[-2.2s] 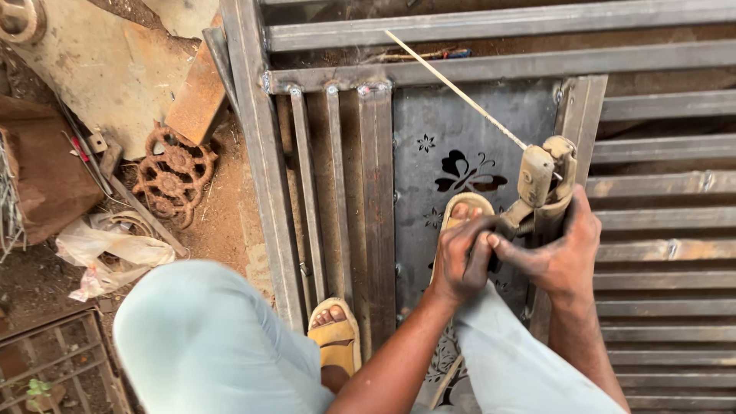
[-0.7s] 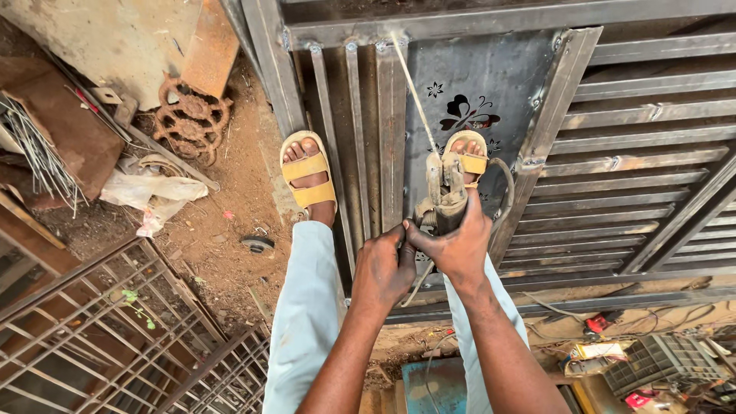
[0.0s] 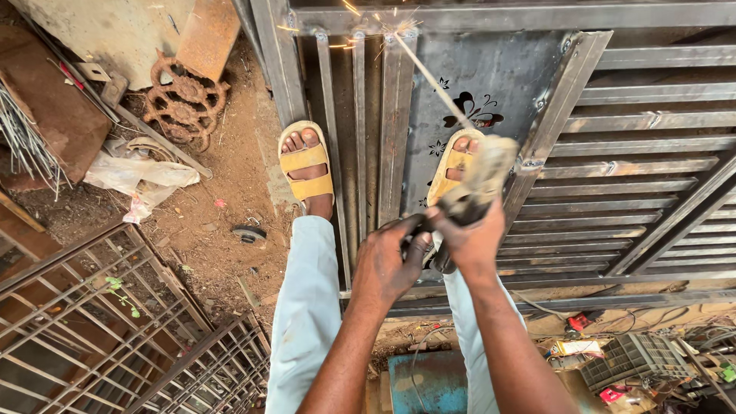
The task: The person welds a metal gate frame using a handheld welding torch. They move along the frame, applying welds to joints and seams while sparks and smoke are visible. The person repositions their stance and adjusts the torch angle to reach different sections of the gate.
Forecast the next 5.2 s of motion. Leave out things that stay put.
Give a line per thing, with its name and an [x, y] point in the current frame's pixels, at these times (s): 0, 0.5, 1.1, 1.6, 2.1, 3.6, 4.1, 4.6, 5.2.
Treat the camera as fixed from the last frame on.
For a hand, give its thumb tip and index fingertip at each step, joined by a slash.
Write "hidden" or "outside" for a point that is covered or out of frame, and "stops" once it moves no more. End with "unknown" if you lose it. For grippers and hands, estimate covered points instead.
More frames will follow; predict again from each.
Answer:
welding electrode holder with rod: [477, 184] [444, 197] [452, 193] [454, 192] [454, 190] [458, 192] [459, 190] [460, 190] [453, 187]
left hand: [424, 235]/[422, 219] [419, 243]/[419, 238] [417, 249]/[417, 242] [423, 246]/[418, 242] [422, 244]/[417, 237] [421, 241]/[420, 239] [420, 242]/[420, 239] [420, 243]/[419, 234] [414, 242]/[416, 234]
right hand: [431, 207]/[465, 180] [415, 227]/[451, 191] [420, 223]/[454, 193] [420, 222]/[456, 191] [420, 220]/[458, 190] [421, 220]/[459, 194] [421, 219]/[460, 199] [421, 221]/[460, 193] [416, 218]/[454, 191]

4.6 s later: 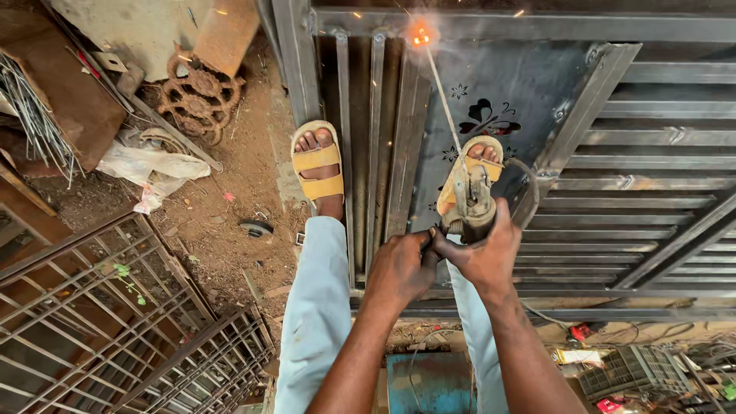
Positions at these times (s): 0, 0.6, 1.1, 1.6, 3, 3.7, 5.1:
left hand: [432, 253]/[431, 243] [426, 252]/[427, 243] [428, 249]/[429, 244] [433, 249]/[431, 244] [428, 246]/[428, 242] [432, 247]/[431, 236] [434, 243]/[437, 230]

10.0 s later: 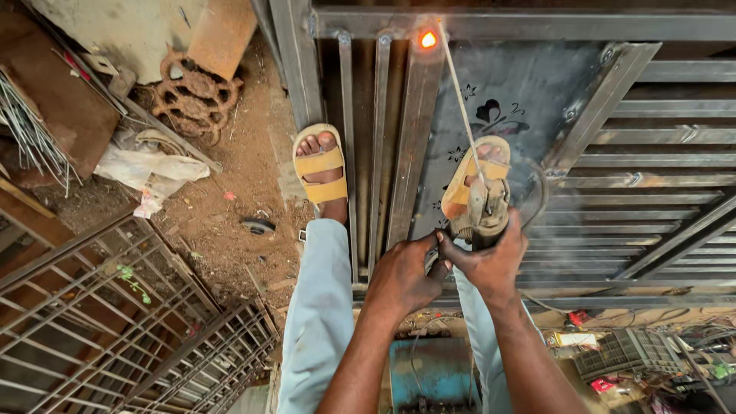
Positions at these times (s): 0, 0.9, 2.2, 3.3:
left hand: [447, 265]/[441, 244] [458, 276]/[444, 248] [455, 273]/[443, 246] [454, 270]/[440, 243]

